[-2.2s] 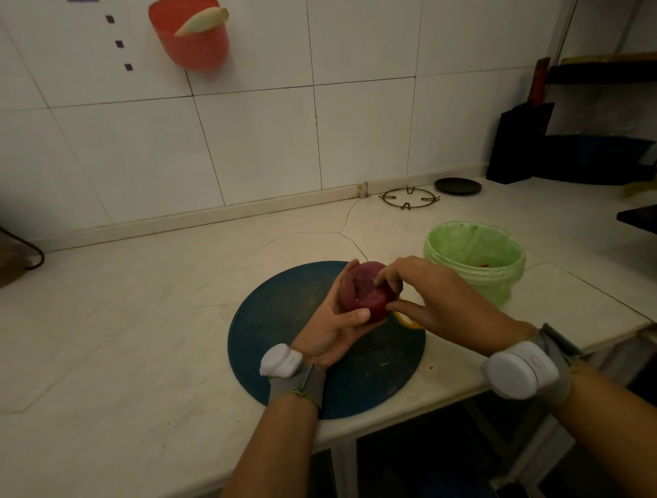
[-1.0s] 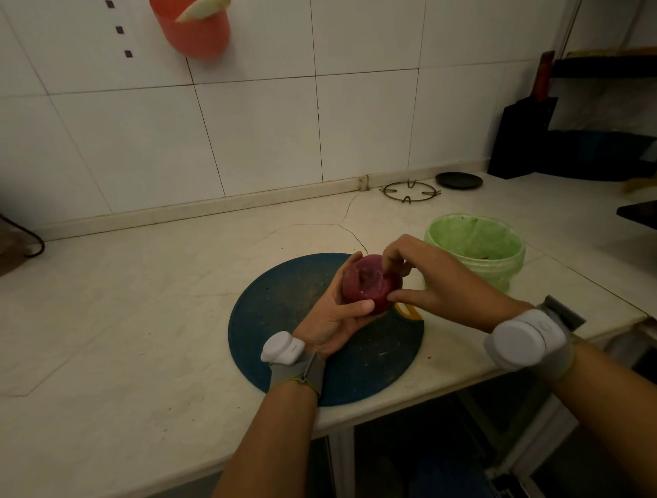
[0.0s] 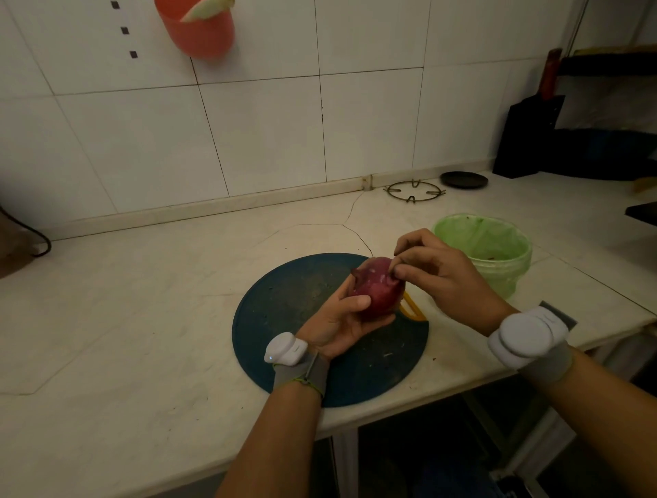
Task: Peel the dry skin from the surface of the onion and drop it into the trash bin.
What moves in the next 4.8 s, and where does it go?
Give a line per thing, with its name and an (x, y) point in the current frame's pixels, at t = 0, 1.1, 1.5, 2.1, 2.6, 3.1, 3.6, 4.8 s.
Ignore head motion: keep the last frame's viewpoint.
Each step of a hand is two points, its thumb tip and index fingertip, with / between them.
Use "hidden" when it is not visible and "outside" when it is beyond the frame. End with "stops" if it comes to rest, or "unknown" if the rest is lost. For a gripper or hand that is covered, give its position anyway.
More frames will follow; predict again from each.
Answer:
red onion: (377, 285) (334, 271) (351, 277) (358, 277) (360, 279) (360, 279) (362, 281) (367, 284)
left hand: (381, 301)/(384, 264) (321, 265)/(356, 261) (340, 275)/(366, 262) (355, 286)/(364, 264) (361, 287)/(365, 264) (359, 287)/(362, 263) (360, 287)/(365, 266) (365, 288)/(372, 269)
right hand: (392, 270)/(387, 273) (402, 264)/(397, 266) (474, 226)/(472, 227) (366, 297)/(371, 270) (367, 293)/(380, 271) (370, 294)/(378, 274) stops

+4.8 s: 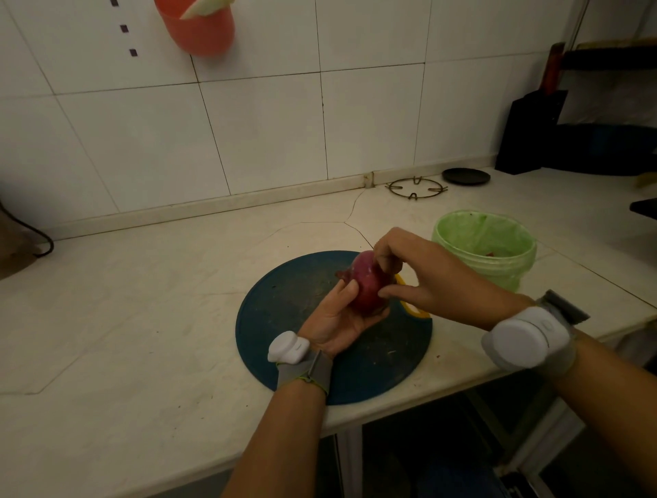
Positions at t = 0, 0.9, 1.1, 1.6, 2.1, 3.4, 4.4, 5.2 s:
red onion: (371, 281) (368, 280) (369, 283) (358, 277) (350, 274) stops
left hand: (369, 286)/(375, 266) (364, 291)/(376, 271) (362, 287)/(377, 270) (349, 274)/(374, 268) (338, 269)/(376, 265) (333, 264)/(380, 268) (339, 265)/(366, 261) (332, 258)/(373, 264)
right hand: (376, 291)/(381, 271) (374, 275)/(366, 246) (372, 269)/(361, 260) (378, 282)/(370, 279) (386, 274)/(376, 277) (482, 223)/(477, 218) (362, 251)/(366, 261) (356, 265)/(370, 279)

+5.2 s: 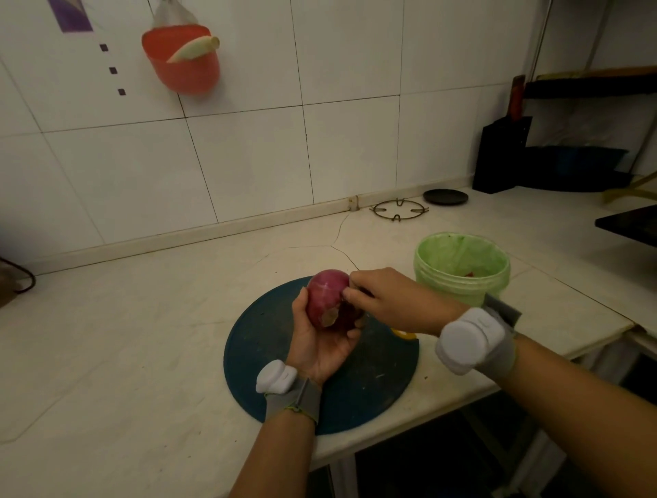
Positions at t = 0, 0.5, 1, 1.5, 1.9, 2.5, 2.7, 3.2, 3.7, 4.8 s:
red onion: (333, 300) (330, 295) (334, 297) (351, 299) (347, 300) (345, 300) (345, 300) (346, 301) (346, 301) (352, 304)
left hand: (317, 285)/(357, 289) (329, 289)/(348, 282) (323, 287)/(353, 286) (347, 306)/(353, 283) stops
right hand: (340, 291)/(354, 304) (351, 289)/(360, 304) (435, 227)/(448, 248) (440, 222)/(444, 237) (358, 305)/(375, 278) (356, 306)/(372, 296) (356, 308)/(369, 297) (357, 306)/(373, 298) (356, 307)/(371, 295) (355, 291)/(348, 284)

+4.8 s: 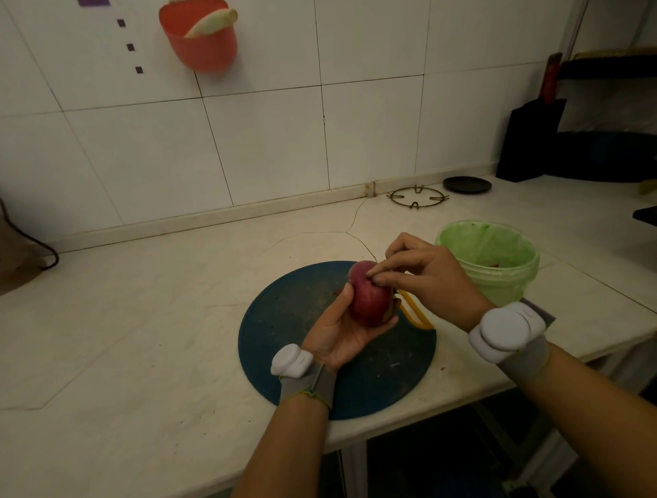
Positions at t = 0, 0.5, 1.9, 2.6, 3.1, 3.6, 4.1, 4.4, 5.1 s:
red onion: (370, 292) (363, 287) (362, 290) (370, 293) (373, 284) (392, 260) (380, 260) (369, 253) (373, 260)
left hand: (366, 289)/(376, 274) (357, 285)/(366, 269) (370, 302)/(367, 266) (362, 288)/(376, 275) (367, 289)/(385, 273) (397, 265)/(396, 252) (360, 252)/(382, 250) (364, 265)/(372, 246) (371, 267)/(373, 246)
right hand: (374, 278)/(367, 271) (367, 279)/(360, 275) (381, 289)/(376, 276) (374, 278)/(367, 274) (425, 239)/(420, 237) (461, 228)/(461, 224) (380, 284)/(396, 257) (376, 286)/(388, 262) (380, 283)/(381, 257)

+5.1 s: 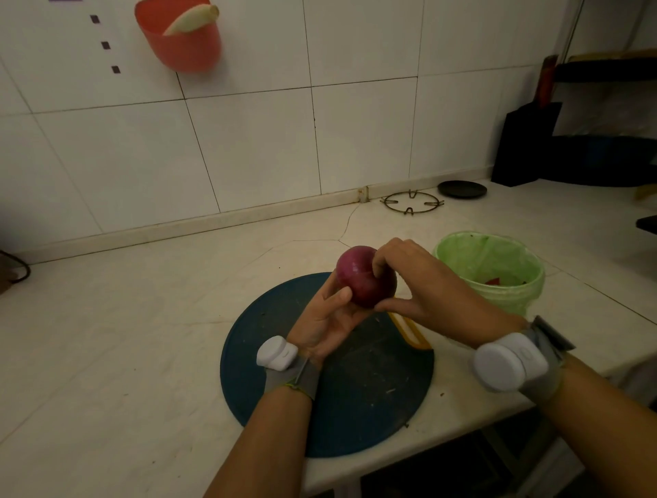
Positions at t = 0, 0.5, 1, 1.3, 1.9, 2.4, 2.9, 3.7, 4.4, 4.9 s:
red onion: (365, 276) (365, 283) (361, 279) (361, 282) (347, 276) (342, 272) (364, 285) (365, 282) (366, 289) (367, 291)
strip of dry onion skin: hidden hidden hidden (376, 262) (353, 283) (352, 296) (373, 280) (474, 234) (499, 282) (499, 282)
left hand: (364, 286)/(365, 259) (365, 294)/(370, 268) (369, 290)/(367, 259) (372, 296)/(367, 261) (324, 264)/(354, 264) (315, 260)/(351, 263) (356, 271)/(372, 269) (358, 290)/(370, 266) (361, 302)/(379, 272) (361, 305)/(377, 273)
right hand: (373, 303)/(374, 274) (398, 273)/(382, 272) (377, 273)/(366, 250) (380, 267)/(374, 260) (364, 284)/(357, 278) (378, 305)/(370, 303) (387, 257)/(377, 263) (463, 223)/(471, 221) (375, 311)/(394, 288) (379, 308)/(400, 290)

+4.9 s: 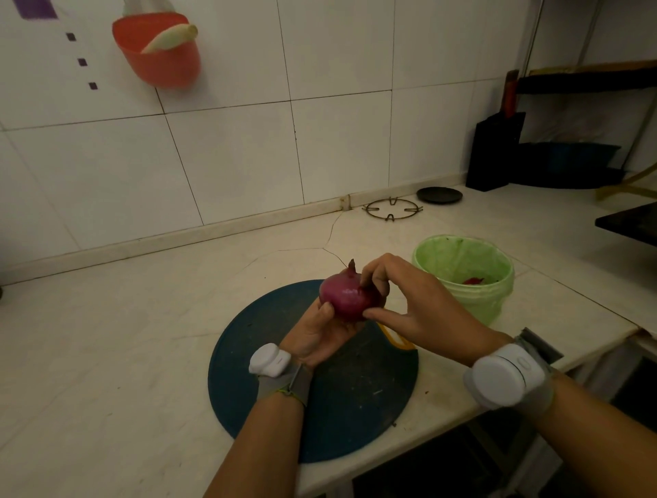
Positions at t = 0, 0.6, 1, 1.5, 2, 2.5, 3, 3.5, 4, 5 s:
red onion: (351, 296) (354, 298) (354, 299) (354, 300) (357, 301) (356, 299) (358, 302) (359, 301) (354, 296) (341, 285)
left hand: (345, 309)/(361, 279) (347, 305)/(362, 279) (341, 305)/(360, 280) (346, 309)/(365, 281) (350, 310)/(366, 281) (348, 308)/(364, 281) (352, 308)/(367, 280) (347, 306)/(364, 281) (345, 303)/(361, 279) (322, 275)/(352, 274)
right hand: (363, 312)/(381, 293) (365, 307)/(372, 285) (367, 306)/(359, 277) (367, 314)/(371, 296) (361, 324)/(383, 299) (363, 320)/(381, 298) (361, 320)/(362, 286) (370, 286)/(363, 281) (375, 287)/(368, 291) (374, 267)/(365, 273)

